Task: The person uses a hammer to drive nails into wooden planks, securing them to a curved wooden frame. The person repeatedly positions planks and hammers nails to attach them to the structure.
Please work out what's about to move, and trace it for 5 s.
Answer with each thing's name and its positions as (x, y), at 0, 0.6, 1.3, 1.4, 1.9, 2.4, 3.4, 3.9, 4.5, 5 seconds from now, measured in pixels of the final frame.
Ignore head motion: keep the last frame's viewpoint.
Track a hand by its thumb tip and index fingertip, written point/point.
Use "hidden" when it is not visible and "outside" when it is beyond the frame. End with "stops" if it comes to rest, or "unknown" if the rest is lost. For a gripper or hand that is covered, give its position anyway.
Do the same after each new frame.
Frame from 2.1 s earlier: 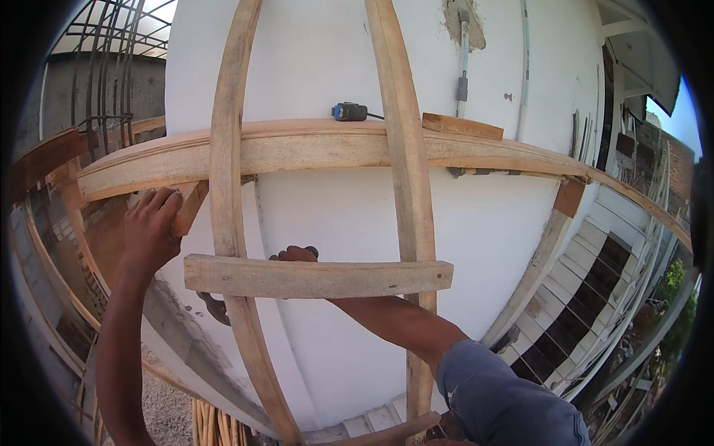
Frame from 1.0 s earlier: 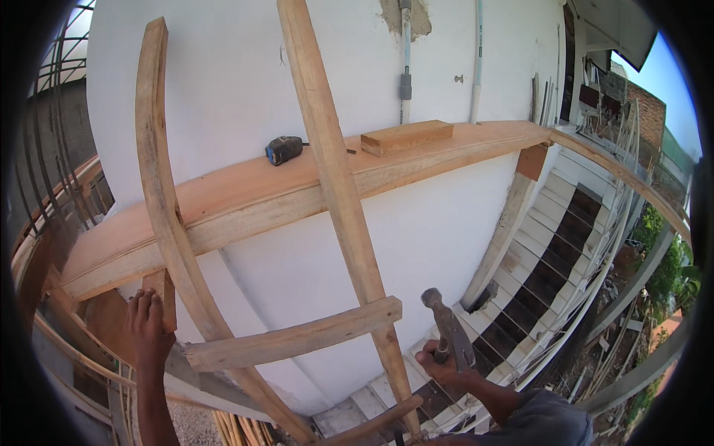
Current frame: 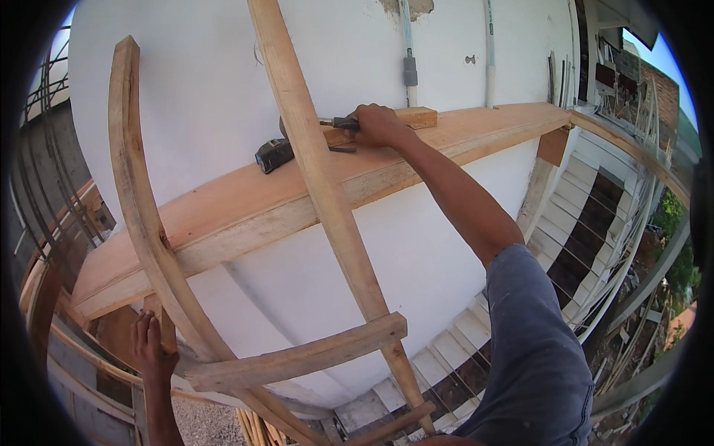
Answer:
claw hammer with black grip: (326, 122) (401, 96) (423, 83) (489, 130) (437, 406) (345, 360) (180, 286) (175, 289) (176, 300) (173, 286)
short loose wooden plank: (385, 123) (359, 120) stops
left hand: (162, 340)/(153, 320) (167, 343)/(156, 318) (167, 334)/(159, 313) (169, 330)/(161, 313) (174, 315)/(167, 307) (178, 318)/(173, 318) (180, 314)/(179, 318) stops
right hand: (350, 137)/(354, 127) (409, 116)/(414, 111) (421, 111)/(433, 115) (467, 150)/(469, 164) (432, 422)/(437, 425) (346, 370)/(351, 374) (188, 299)/(195, 298) (181, 301)/(188, 299) (183, 308)/(192, 308) (180, 298)/(188, 296)

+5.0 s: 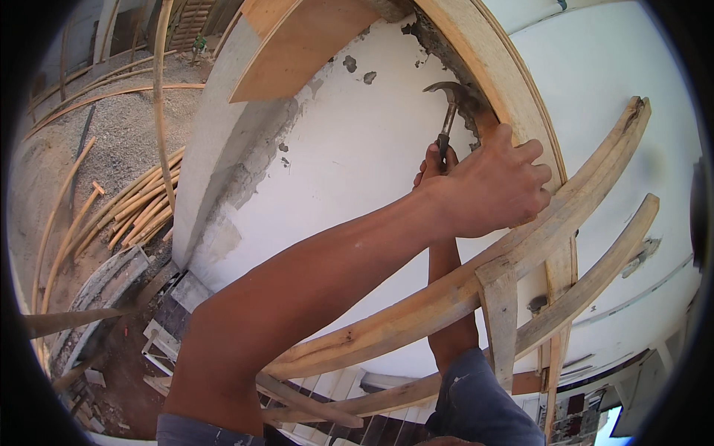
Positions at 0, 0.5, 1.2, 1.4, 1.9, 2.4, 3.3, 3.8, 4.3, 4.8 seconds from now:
claw hammer with black grip: (445, 132) (454, 102) (427, 114) (439, 113) (437, 111) (386, 206) (430, 225) (476, 175) (461, 193) (429, 183)
left hand: (507, 200)/(504, 199) (495, 181)/(514, 182) (476, 175)/(524, 174) (485, 171)/(527, 179) (481, 172)/(526, 177) (487, 154)/(527, 166) (525, 174)/(531, 158) (542, 186)/(537, 157) (543, 186)/(543, 152) (515, 165)/(533, 149)
right hand: (432, 144)/(431, 152) (430, 194)/(435, 195) (414, 161)/(429, 156) (404, 160)/(422, 152) (404, 158)/(426, 148) (381, 220)/(380, 218) (418, 242)/(422, 238) (471, 196)/(482, 196) (463, 210)/(474, 215) (440, 203)/(453, 205)

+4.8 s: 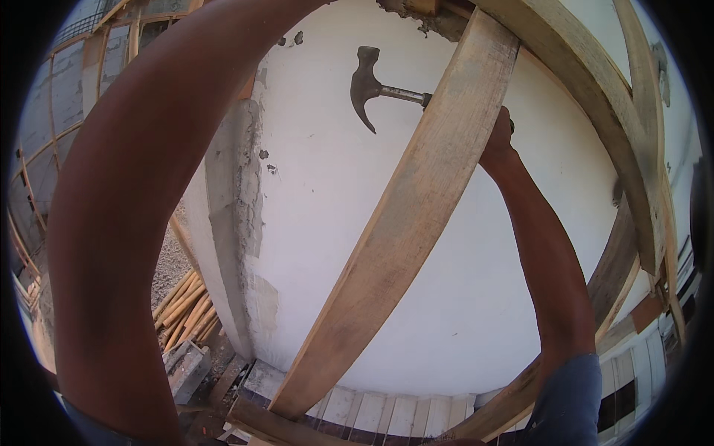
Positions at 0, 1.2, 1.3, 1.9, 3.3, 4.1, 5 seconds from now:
claw hammer with black grip: (413, 97) (413, 142) (406, 164) (387, 207) (417, 133) (460, 56) (467, 53)
right hand: (438, 110)/(454, 107) (443, 138)/(441, 134) (435, 158)/(435, 151) (438, 161)/(435, 152) (448, 143)/(450, 127) (477, 105)/(481, 94) (483, 102)/(487, 92)

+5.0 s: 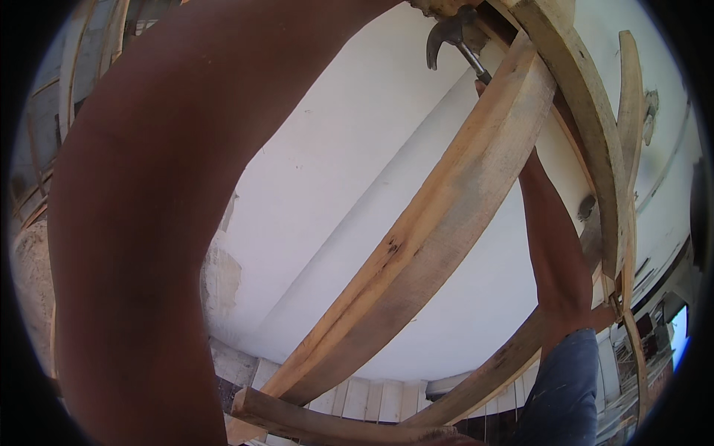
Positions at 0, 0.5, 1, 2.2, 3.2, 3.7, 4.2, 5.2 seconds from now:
claw hammer with black grip: (473, 61) (458, 73) (422, 120) (462, 70) (447, 365) (662, 171) (603, 148) (580, 127)
right hand: (478, 108)/(482, 100) (469, 109)/(472, 104) (439, 135)/(453, 99) (466, 99)/(463, 94) (434, 392)/(439, 401) (660, 175)/(638, 204) (596, 149)/(578, 167) (583, 135)/(572, 174)

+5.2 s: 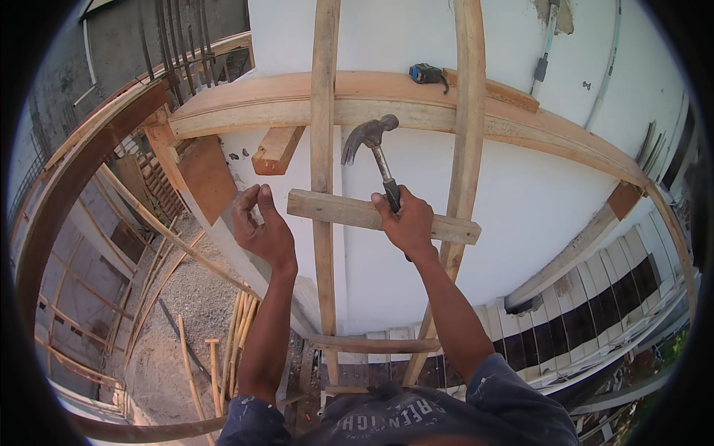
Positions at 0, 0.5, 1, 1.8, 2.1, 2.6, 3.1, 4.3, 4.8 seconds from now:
claw hammer with black grip: (386, 174) (387, 136) (347, 135) (361, 156) (376, 166) (405, 172) (459, 201) (615, 297) (606, 282)
short loose wooden plank: (493, 90) (493, 90) (493, 91) (520, 94) (565, 137) (295, 138) (305, 207) stops
left hand: (266, 188)/(261, 186) (469, 97)/(471, 91) (521, 94)/(507, 83) (536, 114)/(548, 90) (562, 145)/(598, 146) (315, 161)/(323, 113) (335, 231)/(344, 183) (340, 227)/(361, 190) (341, 222)/(367, 189)
right hand: (374, 195)/(389, 208) (380, 193)/(390, 195) (357, 212)/(373, 202) (372, 206)/(369, 204) (373, 201)/(384, 193) (386, 185)/(396, 188) (440, 209)/(432, 206) (618, 312)/(582, 268) (577, 270)/(526, 260)

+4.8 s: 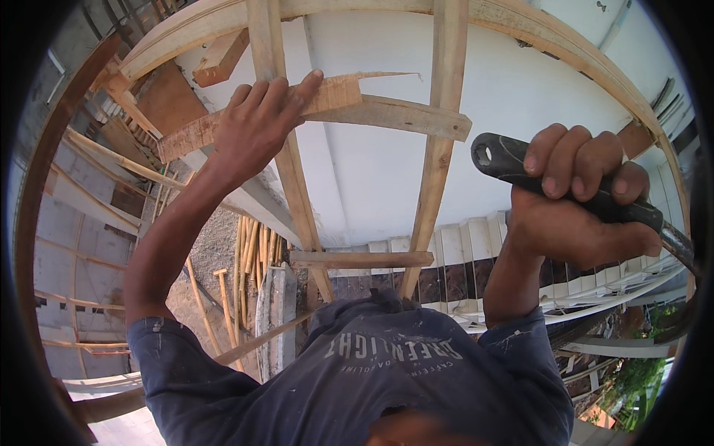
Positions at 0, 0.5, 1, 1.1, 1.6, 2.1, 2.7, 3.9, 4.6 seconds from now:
claw hammer with black grip: (647, 223) (585, 186) (500, 129) (410, 142) (383, 138) (363, 224) (398, 249) (488, 88) (492, 85)
short loose wooden plank: (261, 116) (260, 114) (257, 115) (255, 113) (279, 188) (298, 246) (305, 269) (376, 77) (404, 58)
left hand: (296, 119)/(317, 75) (294, 124)/(315, 72) (296, 122)/(314, 72) (291, 120)/(307, 68) (306, 205)/(324, 168) (318, 260)/(344, 244) (328, 276)/(334, 245) (340, 336)/(343, 337) (346, 341)/(346, 341)
right hand: (608, 191)/(532, 161) (508, 157)/(465, 165) (470, 124)/(444, 158) (396, 138)/(405, 183) (361, 172)/(364, 159) (370, 247)/(379, 248) (389, 264)/(394, 256) (443, 108)/(457, 82) (456, 107)/(462, 87)

